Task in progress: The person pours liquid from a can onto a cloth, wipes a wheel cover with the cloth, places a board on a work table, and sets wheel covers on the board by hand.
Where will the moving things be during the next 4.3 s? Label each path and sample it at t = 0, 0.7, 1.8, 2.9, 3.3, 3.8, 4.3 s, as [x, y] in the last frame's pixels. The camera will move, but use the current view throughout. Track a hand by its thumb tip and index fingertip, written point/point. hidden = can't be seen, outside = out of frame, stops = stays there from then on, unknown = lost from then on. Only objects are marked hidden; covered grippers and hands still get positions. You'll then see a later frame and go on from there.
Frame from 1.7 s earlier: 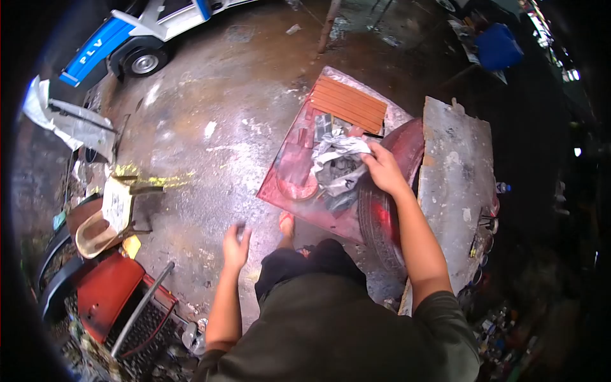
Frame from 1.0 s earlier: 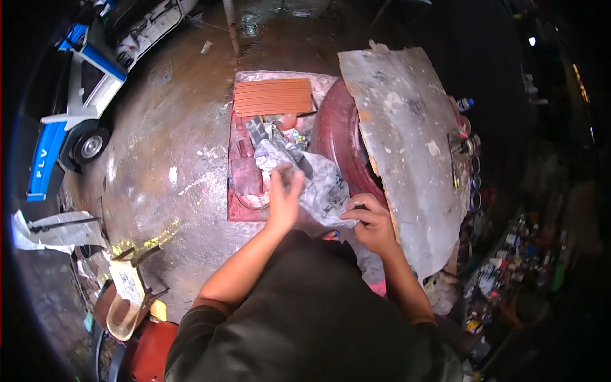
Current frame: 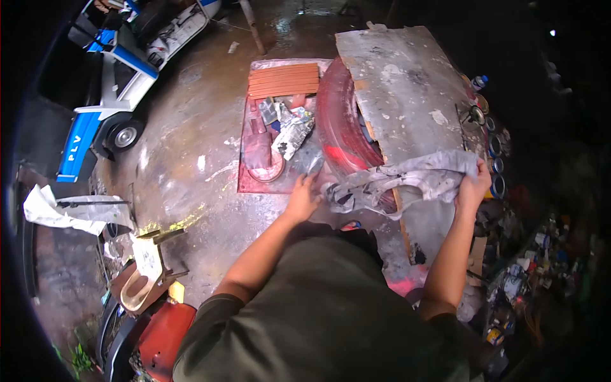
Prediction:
grey stained rag: [406, 180] [421, 189] [407, 190] [428, 198] [399, 203] [399, 201] [385, 196]
crumpled newspaper: [293, 134] [293, 134] [265, 103] [302, 103] stops
paint-spattered grey board: [411, 110] [411, 110] [411, 110] [411, 110] [407, 106] [405, 106] [401, 95]
left hand: [322, 197]/[315, 173] [336, 168]/[334, 161] [246, 106]/[244, 98] [334, 192]/[335, 178] [386, 143]/[384, 139] [382, 144]/[381, 129] [382, 144]/[378, 132]
right hand: [468, 163]/[471, 153] [504, 179]/[497, 183] [481, 190]/[493, 180] [511, 206]/[529, 176] [438, 197]/[453, 183] [394, 177]/[402, 167] [353, 189]/[364, 174]

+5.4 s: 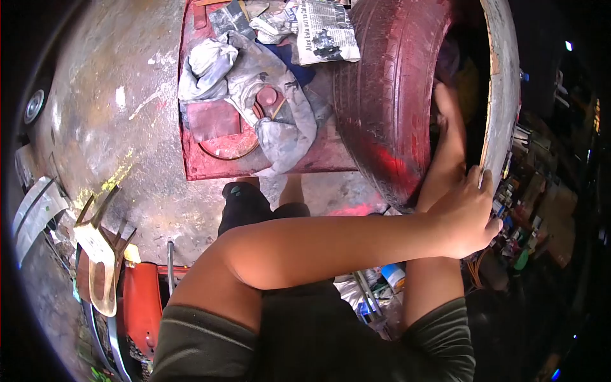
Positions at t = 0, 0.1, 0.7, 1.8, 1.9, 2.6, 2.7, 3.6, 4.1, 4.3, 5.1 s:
paint-spattered grey board: [502, 91] [502, 93] [496, 117] [504, 98] [496, 104] [479, 100] stops
white cloth with pink stains: [447, 62] [446, 63] [447, 179] [473, 321] [478, 320] [479, 252] [474, 250] [460, 240] [483, 368] outside hidden
left hand: [495, 225]/[480, 172] [498, 223]/[482, 173] [504, 222]/[488, 173] [497, 229]/[488, 179] [496, 224]/[484, 175] [444, 228]/[454, 191] [446, 222]/[450, 190] [405, 227]/[421, 205] [468, 359]/[497, 352] outside unknown
right hand: [435, 61]/[433, 56] [439, 72]/[435, 66] [405, 261]/[430, 247] [516, 306]/[524, 286] [528, 318]/[537, 299] [468, 271]/[475, 262] [463, 265]/[472, 257] [472, 240]/[474, 235] [498, 354]/[502, 361] unknown

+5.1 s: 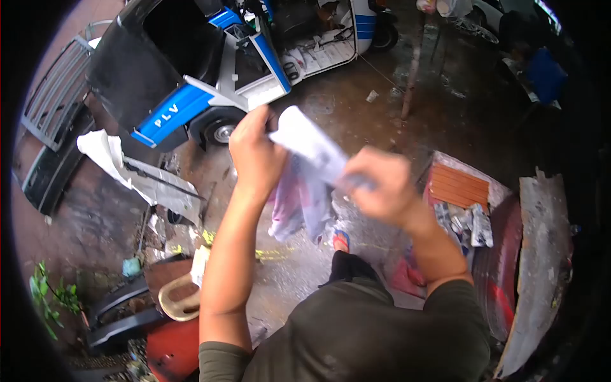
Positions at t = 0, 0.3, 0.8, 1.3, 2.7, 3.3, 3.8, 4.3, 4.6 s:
white cloth with pink stains: [304, 172] [297, 118] [343, 68] [420, 67] [563, 119] [582, 158] [592, 191] [600, 204] hidden
left hand: [282, 125]/[269, 129] [281, 105]/[292, 106] [344, 64]/[349, 56] [426, 58]/[435, 64] [559, 120]/[561, 125] [588, 152]/[586, 155] [597, 188]/[595, 191] unknown
right hand: [354, 181]/[346, 171] [309, 153]/[298, 136] [361, 71]/[363, 70] [429, 74]/[438, 73] [571, 121]/[571, 123] [581, 207]/[582, 218] [579, 229]/[579, 235] [587, 237]/[588, 243] [572, 244]/[569, 252]

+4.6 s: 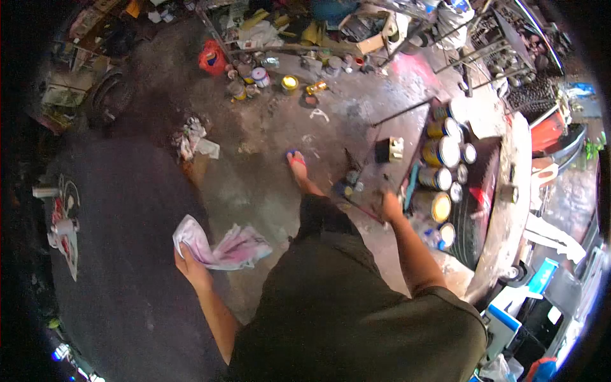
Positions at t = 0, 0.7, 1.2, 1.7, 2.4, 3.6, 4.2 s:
white cloth with pink stains: [220, 246] [222, 114] [272, 118] [300, 95] [300, 44] [324, 45] [330, 44]
dark blue rectangular can: [390, 150] [390, 150] [390, 150] [389, 151] [369, 75] [383, 34] [385, 26]
left hand: [182, 242]/[184, 234] [196, 107]/[197, 117] [243, 92]/[233, 104] [291, 75]/[280, 82] [295, 34]/[296, 40] [330, 34]/[340, 37] [335, 36]/[347, 35]
right hand: [371, 205]/[378, 193] [326, 131]/[333, 131] [378, 155]/[396, 155] [384, 149]/[403, 149] [383, 73]/[391, 47] [352, 2]/[366, 7] outside/[375, 1]

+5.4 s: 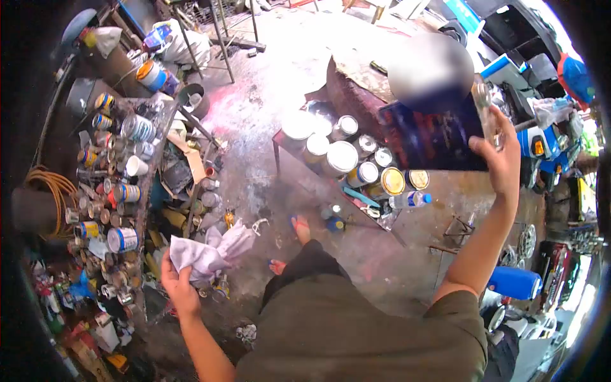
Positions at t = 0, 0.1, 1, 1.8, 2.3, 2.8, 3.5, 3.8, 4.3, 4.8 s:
white cloth with pink stains: [212, 251] [219, 242] [216, 225] [218, 240] [229, 300] outside [497, 322] [503, 276] [530, 221] [541, 199]
dark blue rectangular can: [439, 129] [450, 118] [449, 110] stops
left hand: [187, 264]/[176, 246] [190, 263]/[178, 242] [174, 221]/[175, 218] [178, 251]/[170, 239] [204, 305]/[211, 282] outside [500, 318]/[497, 317] [509, 269]/[507, 268] [533, 219]/[531, 217] [545, 194]/[543, 193]
right hand: [474, 141]/[491, 109] [476, 118]/[493, 103] [475, 91]/[481, 91] [244, 252]/[233, 245] [246, 299]/[243, 288] outside [499, 323]/[502, 320] [503, 278]/[503, 273] [531, 222]/[530, 219] [541, 198]/[541, 198]

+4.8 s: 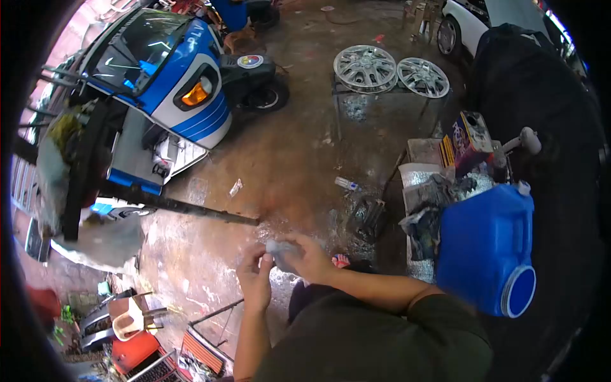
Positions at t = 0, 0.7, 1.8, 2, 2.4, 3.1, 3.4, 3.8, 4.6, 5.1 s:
white cloth with pink stains: [284, 253] [316, 87] [358, 68] [355, 66] [368, 71] [404, 50] [387, 47] [377, 43] [376, 22] [364, 17]
silver wheel cover: [366, 68] [366, 68] [366, 68] [366, 68] [369, 49] [378, 22] [380, 18] [380, 16] [377, 10] [378, 7]
left hand: [265, 253]/[265, 245] [242, 163]/[242, 172] [340, 56]/[339, 62] [341, 55]/[341, 61] [353, 31]/[355, 37] [352, 2]/[356, 9] outside/[360, 5] outside/[361, 4] outside outside
right hand: [283, 254]/[280, 236] [326, 80]/[332, 79] [363, 65]/[366, 72] [366, 64]/[366, 69] [380, 70]/[381, 76] [389, 48]/[393, 48] [390, 45]/[394, 46] [384, 38]/[389, 39] [369, 16]/[372, 17] [362, 16]/[366, 16]

